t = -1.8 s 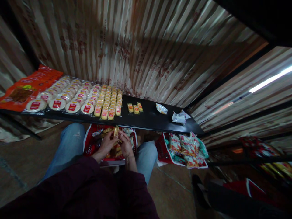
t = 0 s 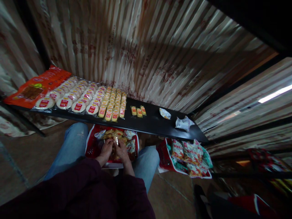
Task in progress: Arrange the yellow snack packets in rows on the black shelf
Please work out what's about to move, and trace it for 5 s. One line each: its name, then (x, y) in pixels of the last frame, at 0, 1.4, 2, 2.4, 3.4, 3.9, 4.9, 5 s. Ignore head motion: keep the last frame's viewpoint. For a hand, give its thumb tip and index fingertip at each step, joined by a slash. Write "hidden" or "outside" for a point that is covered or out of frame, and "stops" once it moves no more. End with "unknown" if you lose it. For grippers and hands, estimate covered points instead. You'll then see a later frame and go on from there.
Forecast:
yellow snack packet with red label: (116, 141) (125, 115) (123, 114) (124, 114) hidden hidden hidden hidden
left hand: (112, 142)/(114, 142) (120, 126)/(125, 122) (117, 125)/(122, 118) (118, 122)/(122, 114) (118, 122)/(123, 116) (119, 122)/(123, 115) stops
right hand: (114, 141)/(114, 140) (125, 120)/(125, 117) (125, 117)/(124, 115) (125, 116)/(125, 114) unknown

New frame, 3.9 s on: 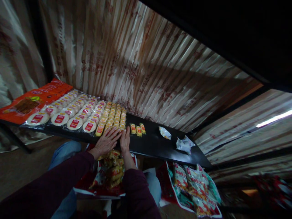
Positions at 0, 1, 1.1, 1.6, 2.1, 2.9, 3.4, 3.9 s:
left hand: (117, 143)/(121, 134) (115, 141)/(120, 133) (115, 141)/(120, 133) (115, 141)/(120, 131) (114, 142)/(118, 132) (104, 142)/(104, 130) (106, 142)/(108, 132) (103, 149)/(105, 138)
right hand: (126, 130)/(128, 127) (124, 130)/(127, 127) (124, 130)/(127, 127) (123, 130)/(126, 126) (123, 133)/(128, 129) (114, 137)/(120, 130) (113, 137)/(118, 129) (117, 142)/(121, 133)

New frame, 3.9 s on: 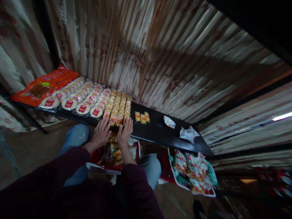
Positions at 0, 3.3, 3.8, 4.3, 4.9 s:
left hand: (110, 132)/(112, 122) (106, 146)/(106, 144) (108, 150)/(108, 148) stops
right hand: (122, 126)/(127, 119) (113, 150)/(115, 142) (114, 147)/(117, 143) (115, 149)/(117, 144) (113, 148)/(115, 146)

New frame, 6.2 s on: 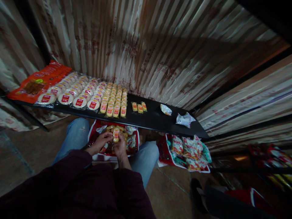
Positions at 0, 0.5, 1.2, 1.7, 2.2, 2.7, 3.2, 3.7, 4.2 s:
yellow snack packet with red label: (116, 135) (116, 132) (125, 119) (125, 112) stops
left hand: (114, 138)/(113, 136) (117, 136)/(114, 135) (122, 125)/(121, 122) (120, 122)/(123, 115) (119, 121)/(124, 116) (118, 123)/(123, 118) (117, 126)/(123, 118) (119, 127)/(123, 118) (119, 127)/(123, 118)
right hand: (119, 134)/(118, 133) (119, 133)/(119, 131) (125, 122)/(127, 119) (127, 115)/(127, 114) (127, 113)/(127, 112) (125, 113)/(126, 112) (125, 116)/(127, 112) (128, 112)/(129, 109) (127, 109)/(128, 107)

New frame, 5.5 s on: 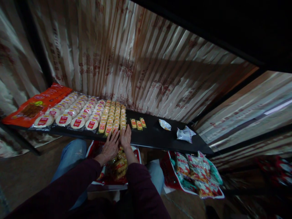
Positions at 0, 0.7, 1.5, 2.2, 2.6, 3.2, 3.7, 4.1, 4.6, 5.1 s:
left hand: (119, 147)/(121, 137) (115, 143)/(117, 133) (114, 142)/(117, 132) (114, 143)/(117, 134) (114, 143)/(117, 133) (114, 142)/(118, 133) (113, 142)/(117, 133) (113, 142)/(118, 133) (113, 142)/(115, 132) (112, 141)/(115, 132)
right hand: (124, 129)/(126, 125) (123, 128)/(126, 125) (122, 127)/(126, 124) (118, 129)/(129, 124) (120, 128)/(126, 125) stops

